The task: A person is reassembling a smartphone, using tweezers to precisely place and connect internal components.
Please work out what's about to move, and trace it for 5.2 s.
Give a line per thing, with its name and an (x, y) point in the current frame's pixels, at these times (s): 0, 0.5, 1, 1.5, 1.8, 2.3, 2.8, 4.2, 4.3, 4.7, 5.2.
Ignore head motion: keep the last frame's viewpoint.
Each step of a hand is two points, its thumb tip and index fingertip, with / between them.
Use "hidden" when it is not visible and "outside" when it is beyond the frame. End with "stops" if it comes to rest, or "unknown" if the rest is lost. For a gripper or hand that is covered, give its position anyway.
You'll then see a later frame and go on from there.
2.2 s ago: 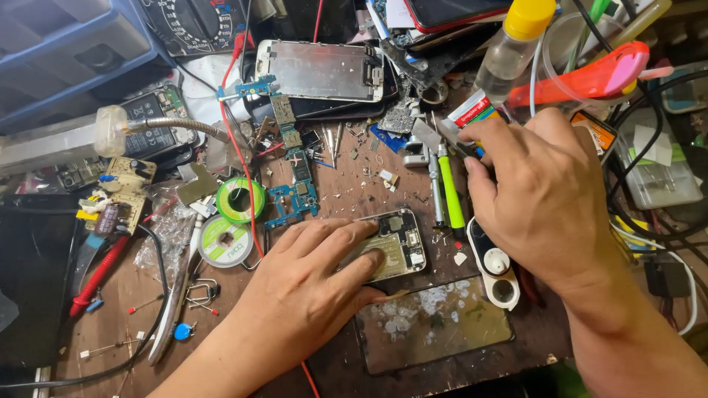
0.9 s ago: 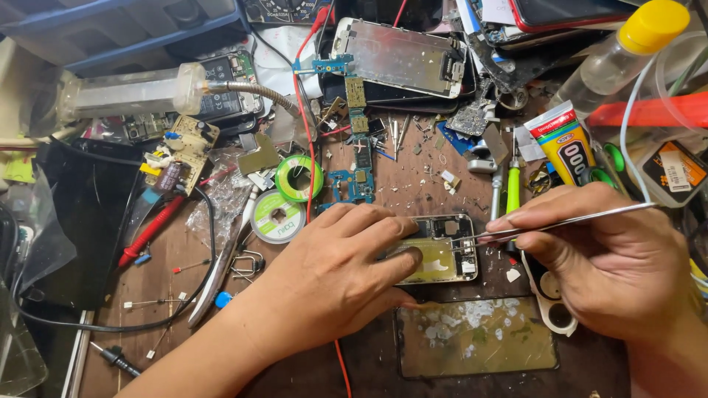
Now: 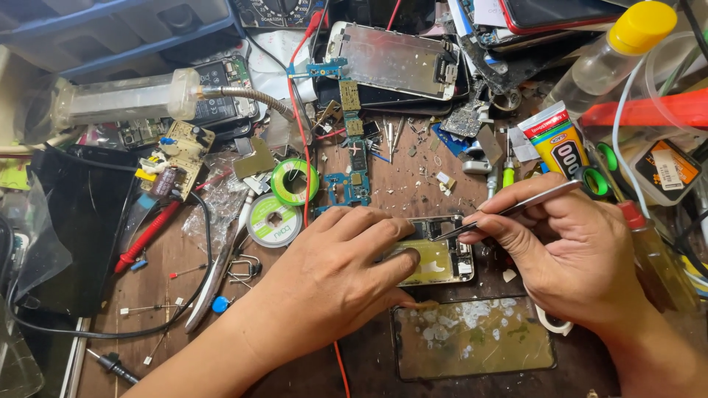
metal tweezers: (507, 212) (514, 203) (515, 203) (516, 199) (515, 200) (519, 198) (515, 199) (515, 196) (514, 196) (531, 195) (564, 192)
left hand: (421, 298)/(404, 263) (421, 298)/(406, 261) (417, 297)/(420, 245) (436, 295)/(424, 245) (436, 297)/(424, 243) (439, 298)/(424, 240) (440, 296)/(423, 240) (438, 299)/(432, 238) (440, 299)/(432, 237) (439, 289)/(435, 235) (443, 294)/(427, 235)
right hand: (478, 218)/(486, 210) (487, 213)/(496, 203) (489, 204)/(493, 203) (486, 200)/(494, 202) (486, 198)/(493, 202) (490, 195)/(500, 195) (485, 197)/(495, 200) (484, 194)/(494, 198) (482, 196)/(491, 196) (502, 190)/(510, 193) (538, 185)/(547, 181)

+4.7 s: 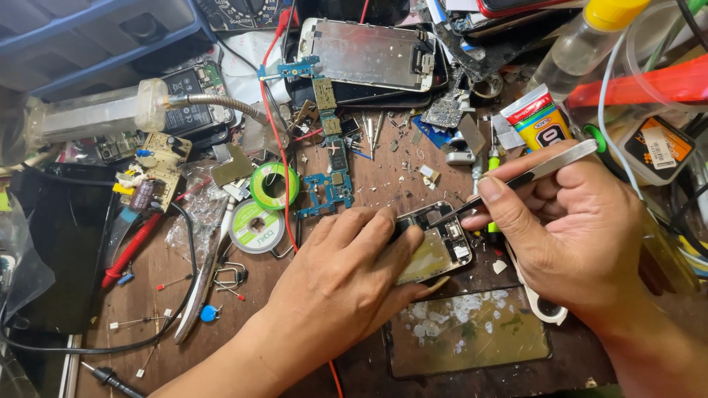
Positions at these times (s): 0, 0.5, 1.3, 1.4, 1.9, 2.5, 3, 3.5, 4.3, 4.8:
metal tweezers: (513, 185) (543, 181) (501, 196) (501, 196) (503, 190) stops
left hand: (426, 286)/(418, 232) (429, 291)/(410, 233) stops
right hand: (484, 182)/(493, 184) (517, 175)/(527, 171) (456, 216)/(469, 198) (456, 215)/(475, 193) (460, 213)/(484, 188) (453, 212)/(471, 194) (456, 211)/(481, 187) (455, 205)/(484, 184) (450, 206)/(479, 190) (453, 206)/(475, 191)

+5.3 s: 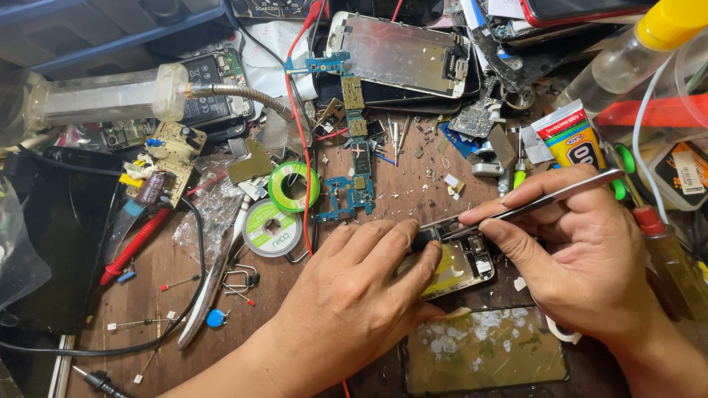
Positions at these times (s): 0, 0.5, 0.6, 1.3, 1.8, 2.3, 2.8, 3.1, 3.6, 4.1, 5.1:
metal tweezers: (532, 206) (532, 206) (533, 206) (536, 204) (532, 205) (536, 203) (545, 226) (538, 234) (536, 235) (529, 235) (530, 234)
opened smartphone body with exposed internals: (433, 264) (433, 264) (433, 264) (433, 264) (433, 264) (434, 264) (434, 263) (433, 270) (430, 279) stops
right hand: (483, 227)/(509, 203) (481, 225)/(509, 203) (481, 225)/(510, 203) (485, 222)/(516, 199) (483, 227)/(510, 202) (484, 221)/(514, 201) (486, 237)/(488, 219) (484, 238)/(477, 228) (481, 245)/(479, 230) (478, 245)/(476, 230) (481, 247)/(502, 230)

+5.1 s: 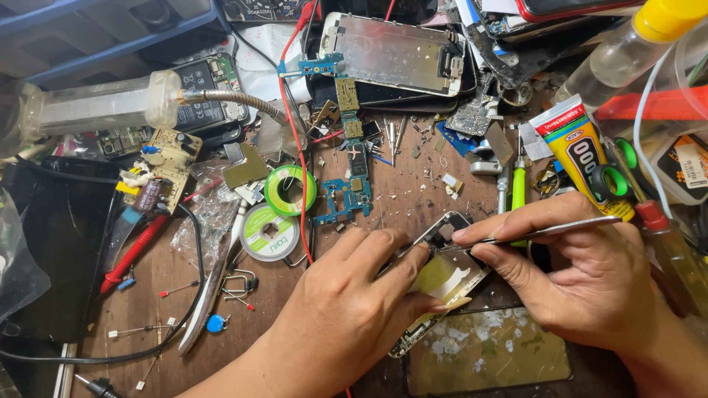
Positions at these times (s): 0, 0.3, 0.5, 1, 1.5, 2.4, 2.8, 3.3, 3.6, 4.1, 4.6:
metal tweezers: (528, 234) (530, 232) (529, 226) (526, 217) (529, 217) (526, 216) stops
left hand: (445, 298)/(426, 252) (445, 298)/(426, 252) (445, 297)/(427, 252) (440, 296)/(428, 252) (438, 296)/(429, 254) (443, 298)/(438, 232) (441, 300)/(443, 232) (438, 298)/(427, 227) (439, 297)/(427, 228) (440, 296)/(430, 227) (439, 293)/(432, 250)
right hand: (479, 248)/(499, 230) (480, 243)/(473, 232) (478, 237)/(473, 229) (472, 233)/(488, 220) (476, 230)/(492, 218) (473, 234)/(492, 219) stops

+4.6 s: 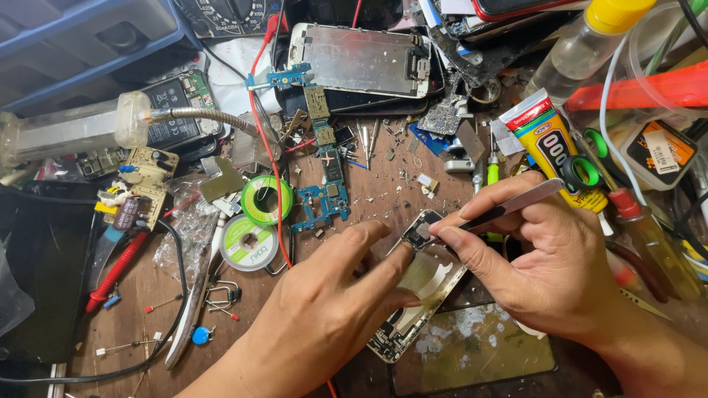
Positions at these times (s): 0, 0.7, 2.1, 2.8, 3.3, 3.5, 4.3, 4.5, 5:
left hand: (418, 293)/(407, 251) (414, 290)/(412, 255) (419, 283)/(414, 253) (417, 288)/(408, 253) (417, 291)/(407, 251) (417, 287)/(408, 252) (425, 294)/(403, 285) stops

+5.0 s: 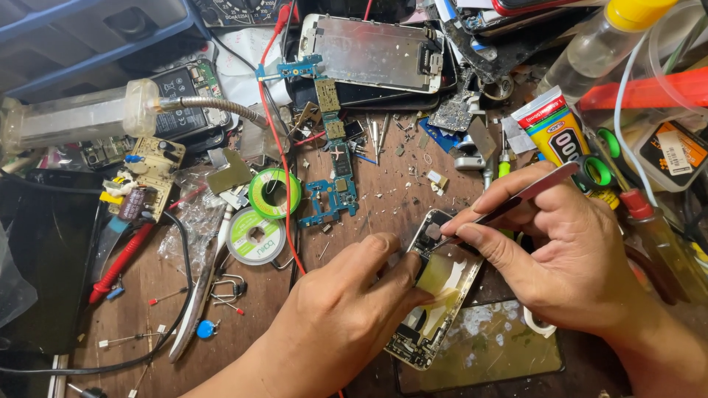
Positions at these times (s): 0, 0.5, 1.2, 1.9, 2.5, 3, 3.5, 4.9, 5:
left hand: (431, 288)/(414, 276) (432, 290)/(415, 275) (432, 289)/(422, 264) (422, 281)/(422, 260) (426, 271)/(414, 277) (424, 278)/(421, 255) (425, 279)/(419, 257) (430, 284)/(422, 255) (430, 284)/(422, 255)

